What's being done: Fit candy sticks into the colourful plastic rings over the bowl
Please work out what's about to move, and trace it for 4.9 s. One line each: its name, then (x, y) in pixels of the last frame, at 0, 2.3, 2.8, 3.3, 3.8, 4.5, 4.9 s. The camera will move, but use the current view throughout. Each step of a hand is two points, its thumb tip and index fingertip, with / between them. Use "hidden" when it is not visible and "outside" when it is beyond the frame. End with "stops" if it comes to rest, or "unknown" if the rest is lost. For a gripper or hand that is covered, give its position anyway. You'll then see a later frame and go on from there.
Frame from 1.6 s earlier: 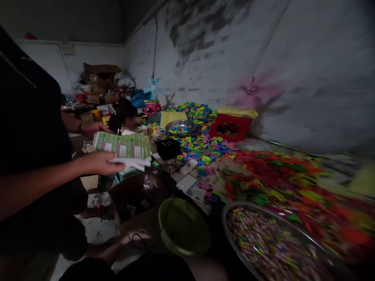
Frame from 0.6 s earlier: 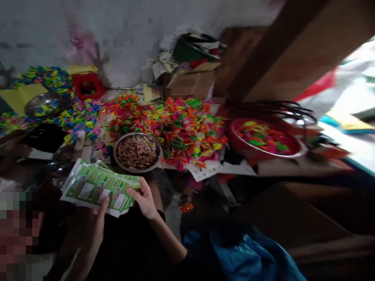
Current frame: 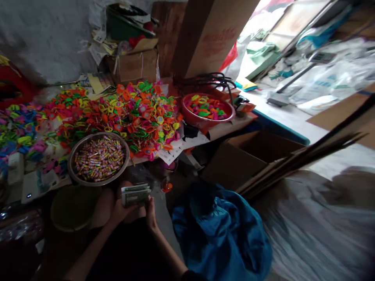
stack of green printed cards: (135, 194) (116, 198) (118, 199) (166, 181) (168, 177) (169, 175) (173, 175)
right hand: (151, 197)/(138, 190) (125, 218)/(124, 211) (128, 211)/(123, 207) (167, 183)/(165, 183) (169, 175)/(167, 175) (170, 174)/(168, 174) (174, 173)/(172, 174)

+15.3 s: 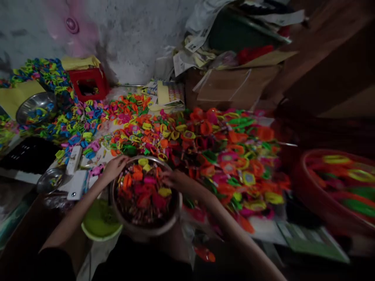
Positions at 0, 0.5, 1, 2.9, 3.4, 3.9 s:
handful of orange and yellow plastic rings: hidden hidden (142, 129) (144, 190) (142, 186) (142, 184)
left hand: (127, 161)/(130, 161) (115, 128)/(116, 132) (134, 126)/(134, 119) (127, 180)/(137, 174) (125, 174)/(133, 169) (120, 122)/(116, 119)
right hand: (163, 183)/(158, 182) (157, 126)/(153, 125) (147, 119)/(145, 117) (151, 160)/(144, 162) (139, 116)/(141, 115) (128, 129)/(125, 127)

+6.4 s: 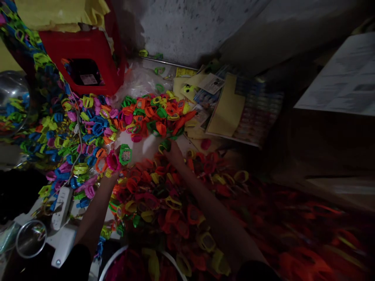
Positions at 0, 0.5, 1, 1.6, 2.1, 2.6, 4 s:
handful of orange, pink and green plastic rings: hidden hidden (99, 231) (143, 279) outside outside hidden
handful of green and yellow plastic rings: (165, 145) (168, 144) (151, 233) outside outside outside hidden
right hand: (164, 150)/(167, 139) (166, 149)/(169, 139) (152, 240)/(157, 213) outside outside outside outside

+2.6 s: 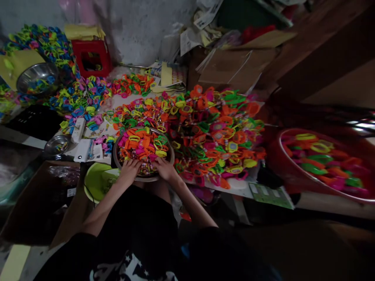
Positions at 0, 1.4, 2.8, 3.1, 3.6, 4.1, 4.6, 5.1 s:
bunch of candy sticks: hidden hidden (153, 163) (149, 165) (148, 167) (163, 161) (151, 169) (165, 161)
left hand: (139, 168)/(143, 162) (137, 168)/(139, 166) (139, 170)/(138, 165) (141, 170)/(141, 163) (141, 173)/(139, 166) (141, 170)/(138, 168) (141, 166)/(141, 163) (145, 171)/(140, 169)
right hand: (156, 166)/(151, 164) (151, 173)/(146, 171) (150, 167)/(149, 164) (142, 168)/(142, 166) (143, 169)/(144, 166) (156, 162)/(158, 159) (147, 171)/(146, 167) (160, 161)/(163, 160)

